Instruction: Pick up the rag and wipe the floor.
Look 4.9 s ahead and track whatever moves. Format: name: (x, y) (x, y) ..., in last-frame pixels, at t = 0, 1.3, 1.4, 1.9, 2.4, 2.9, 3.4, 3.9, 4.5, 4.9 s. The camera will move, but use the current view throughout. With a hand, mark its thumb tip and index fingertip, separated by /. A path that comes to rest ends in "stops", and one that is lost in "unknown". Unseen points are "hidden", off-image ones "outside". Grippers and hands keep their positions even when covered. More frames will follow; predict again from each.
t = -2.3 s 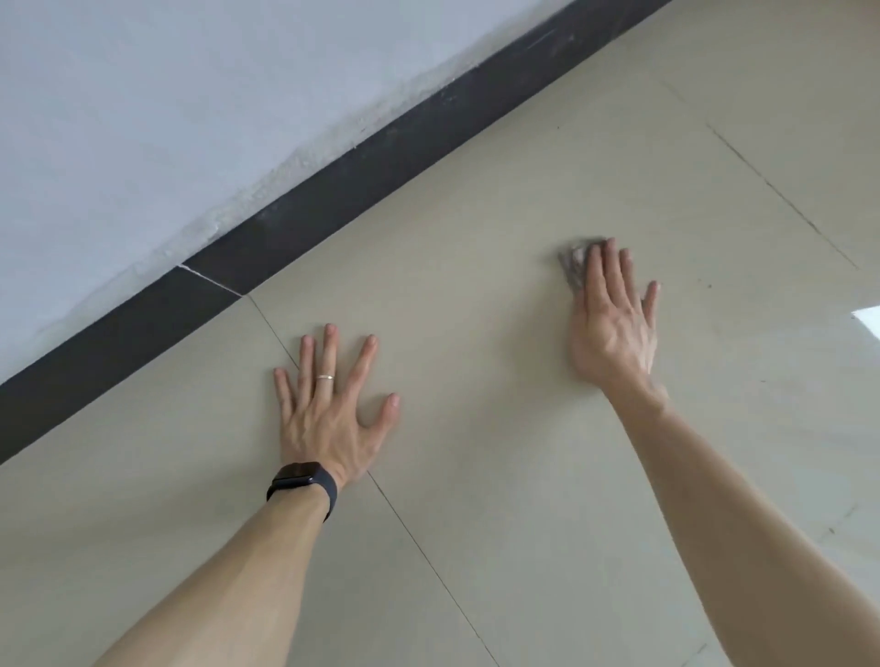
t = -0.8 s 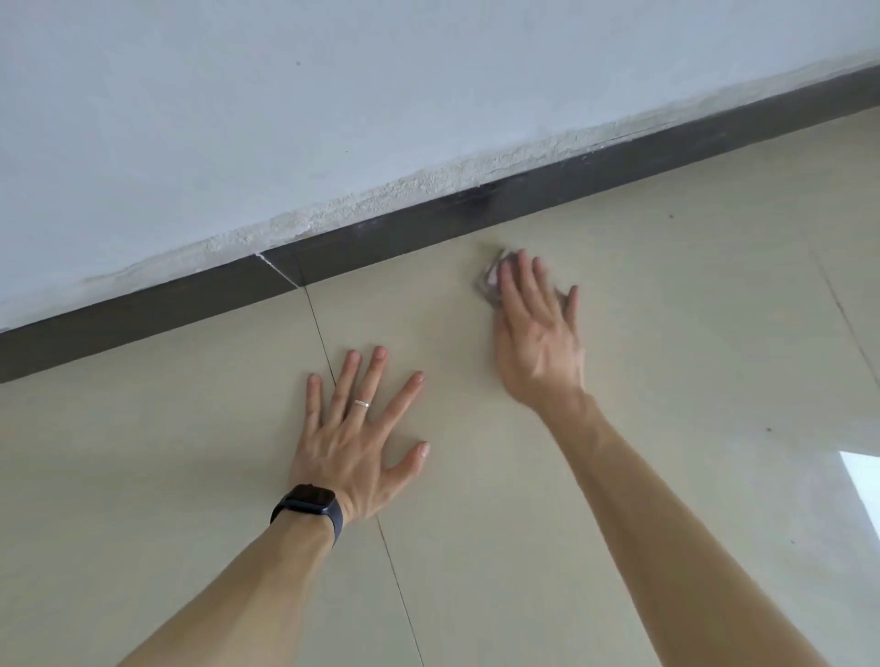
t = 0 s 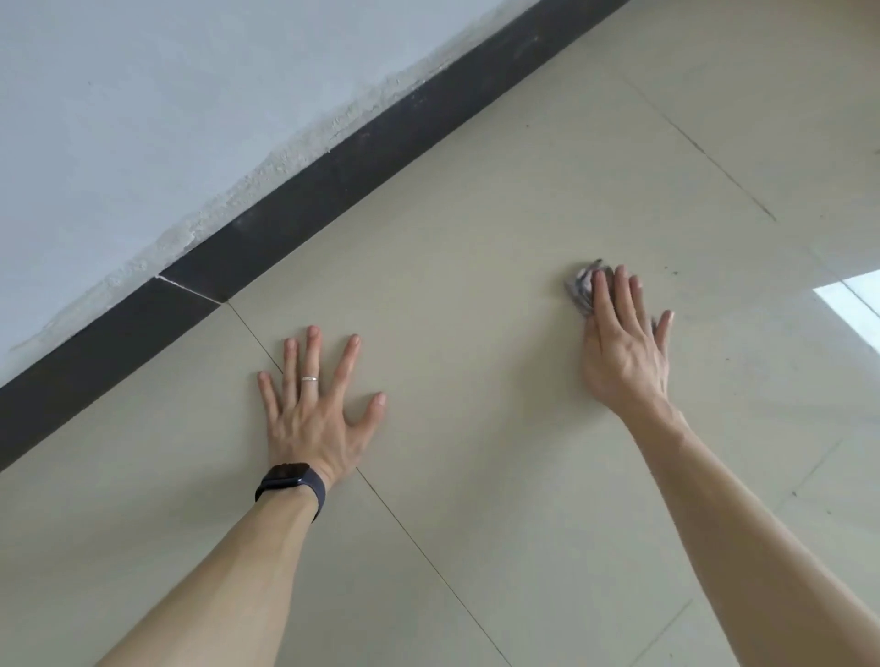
small gray rag: (590, 289) (449, 623) (488, 540) (380, 468) (305, 384) (215, 380) (346, 575) outside (385, 605) (262, 644)
left hand: (375, 398)/(348, 341) (334, 554)/(296, 510) (321, 559)/(282, 508) (251, 505)/(195, 465) (236, 488)/(191, 449) (223, 491)/(188, 448) (240, 486)/(194, 448) outside/(401, 594) outside/(258, 612) (156, 630)/(88, 594)
right hand: (595, 321)/(601, 274) (486, 658)/(434, 613) (521, 567)/(482, 517) (414, 490)/(376, 444) (338, 394)/(299, 361) (253, 406)/(205, 364) (399, 588)/(322, 571) outside (436, 622)/(367, 595) (317, 640)/(242, 630)

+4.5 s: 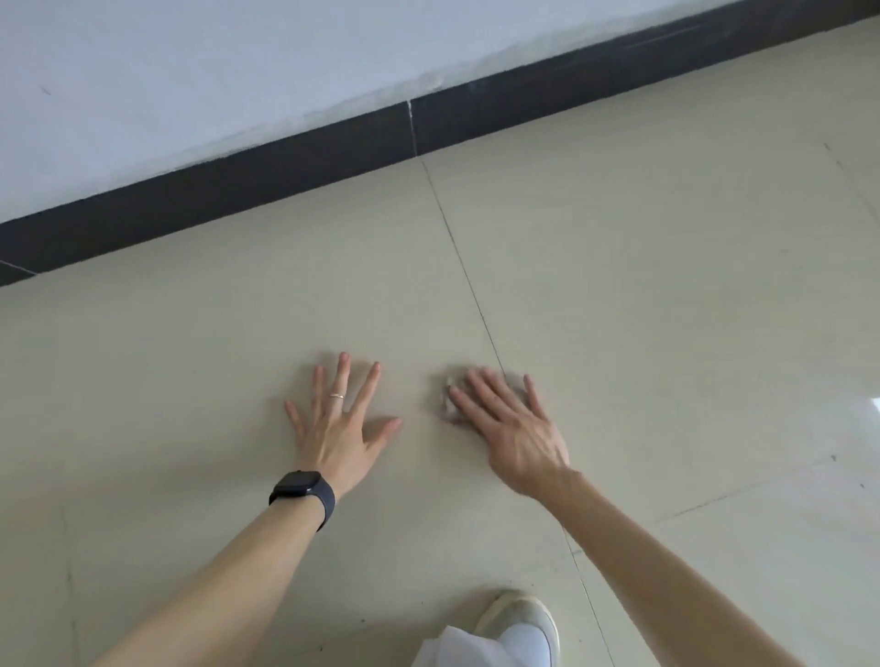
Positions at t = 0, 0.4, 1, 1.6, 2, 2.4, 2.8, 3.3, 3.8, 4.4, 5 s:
small gray rag: (467, 399) (371, 389) (421, 190) (346, 192) (361, 202) (377, 357) (322, 436) (303, 522) (185, 564) (155, 515) (138, 443)
left hand: (397, 420)/(375, 368) (309, 346)/(276, 303) (320, 326)/(266, 268) (315, 329)/(266, 268) (315, 328)/(265, 267) (309, 325)/(267, 272) (304, 331)/(272, 276) (186, 434)/(206, 374) (182, 447)/(197, 389) (72, 469)/(104, 415) (67, 398)/(71, 351)
right hand: (500, 427)/(459, 384) (410, 403)/(362, 374) (429, 218)/(429, 169) (346, 225)/(355, 171) (383, 229)/(362, 180) (412, 378)/(373, 339) (346, 474)/(326, 419) (304, 577)/(304, 505) (180, 619)/(196, 544) (170, 555)/(166, 499) (164, 469)/(142, 422)

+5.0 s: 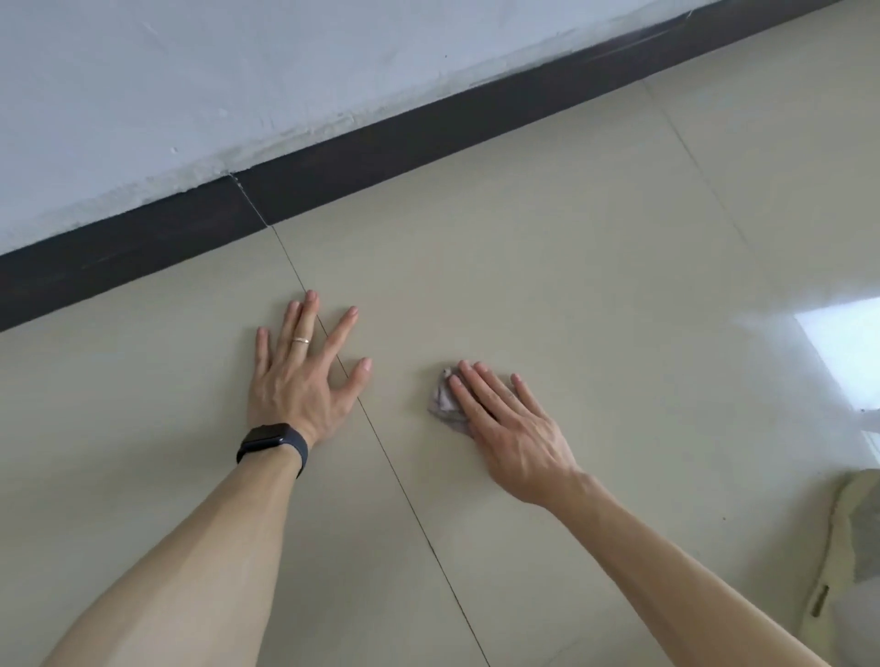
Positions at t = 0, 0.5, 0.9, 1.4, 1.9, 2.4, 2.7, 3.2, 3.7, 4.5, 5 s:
small gray rag: (455, 399) (441, 324) (389, 235) (370, 278) (434, 395) (417, 499) (398, 526) outside (291, 575) (302, 224) (154, 335)
left hand: (362, 363)/(348, 310) (355, 356)/(344, 306) (355, 356)/(345, 306) (356, 358)/(345, 304) (356, 358)/(348, 309) (347, 456)/(325, 404) (341, 538)/(324, 486) (332, 544)/(322, 489) (171, 547)/(136, 497) (107, 512)/(55, 471) (106, 510)/(48, 470)
right hand: (487, 421)/(466, 373) (467, 339)/(446, 295) (409, 257)/(392, 213) (399, 295)/(367, 255) (484, 407)/(427, 380) (461, 518)/(410, 477) (439, 567)/(398, 510) outside (353, 583)/(280, 554) (304, 254)/(325, 212) (187, 358)/(150, 319)

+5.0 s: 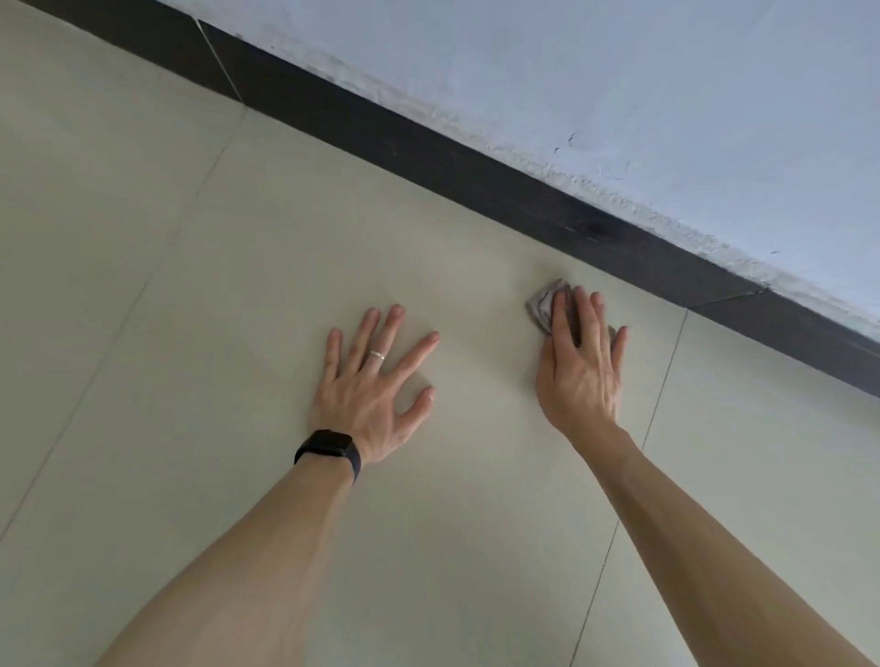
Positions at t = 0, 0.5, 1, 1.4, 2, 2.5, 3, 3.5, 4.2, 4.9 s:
small gray rag: (554, 309) (506, 467) (362, 620) (272, 599) (369, 490) (383, 354) (349, 338) (357, 229) (353, 310) (106, 599)
left hand: (426, 388)/(428, 331) (416, 389)/(419, 339) (244, 597)/(234, 541) (182, 587)/(167, 539) (279, 371)/(262, 316) (278, 371)/(262, 316) (278, 371)/(264, 317) (280, 372)/(266, 316) (263, 377)/(254, 317) (41, 494)/(22, 441)
right hand: (556, 344)/(563, 298) (522, 515)/(509, 454) outside/(352, 610) (313, 636)/(260, 581) (417, 521)/(367, 471) (423, 387)/(395, 338) (377, 390)/(363, 326) (376, 274)/(378, 207) (401, 355)/(369, 287) (163, 621)/(98, 583)

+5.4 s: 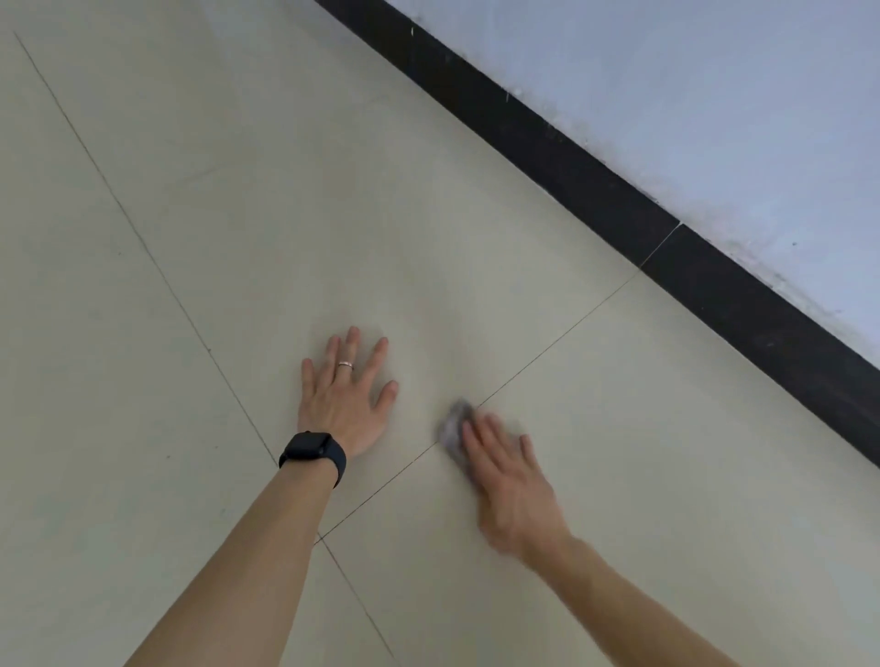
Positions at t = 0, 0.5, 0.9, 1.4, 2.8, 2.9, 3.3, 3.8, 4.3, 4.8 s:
small gray rag: (462, 433) (638, 312) (611, 287) (372, 503) (416, 355) (419, 350) (422, 344) (588, 274) (575, 242) (347, 447)
left hand: (391, 381)/(381, 336) (392, 362)/(377, 317) (391, 360)/(377, 315) (378, 355)/(377, 316) (387, 303)/(369, 267) (388, 305)/(371, 268) (390, 312)/(371, 272) stops
right hand: (493, 476)/(474, 414) (620, 347)/(654, 306) (622, 329)/(628, 276) (422, 524)/(368, 496) (443, 386)/(424, 340) (437, 377)/(428, 339) (430, 372)/(434, 333) (574, 286)/(606, 277) (561, 257)/(592, 245) (357, 499)/(358, 430)

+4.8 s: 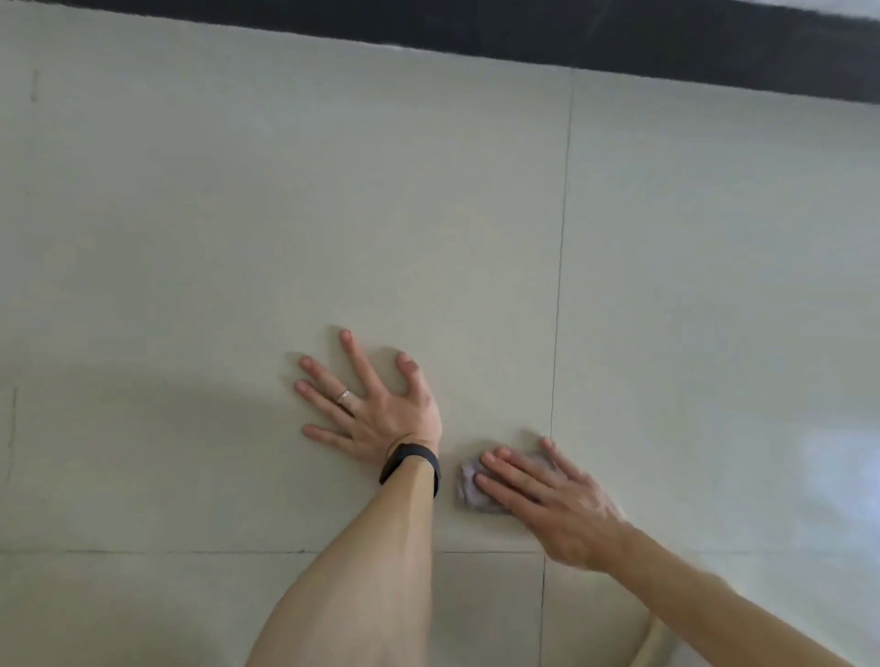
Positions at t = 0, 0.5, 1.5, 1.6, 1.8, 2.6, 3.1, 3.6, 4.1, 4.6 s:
small gray rag: (488, 484) (454, 533) (176, 511) (152, 499) (119, 366) (148, 239) (95, 228) (181, 53) (88, 238) (287, 266)
left hand: (399, 362)/(342, 341) (413, 377)/(394, 332) (106, 434)/(93, 379) (49, 457)/(24, 406) outside (43, 348)/outside (92, 305)/(61, 256) (91, 308)/(62, 258) (90, 305)/(68, 259) (87, 301)/(64, 260)
right hand: (533, 506)/(486, 469) (466, 586)/(466, 524) (230, 540)/(179, 495) (209, 508)/(153, 476) (165, 396)/(117, 338) (189, 266)/(147, 209) (140, 250)/(77, 207) (201, 110)/(199, 39) (120, 287)/(90, 230) (312, 304)/(292, 251)

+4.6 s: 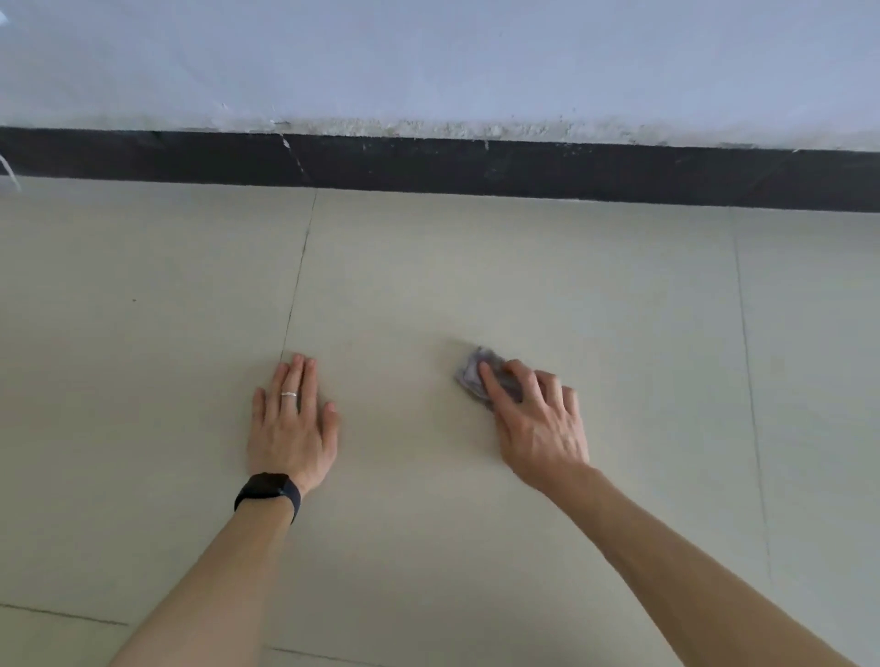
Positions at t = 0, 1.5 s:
small gray rag: (485, 377) (593, 537)
left hand: (324, 403)/(304, 367) (466, 357)/(442, 322)
right hand: (505, 411)/(493, 363) (629, 576)/(582, 525)

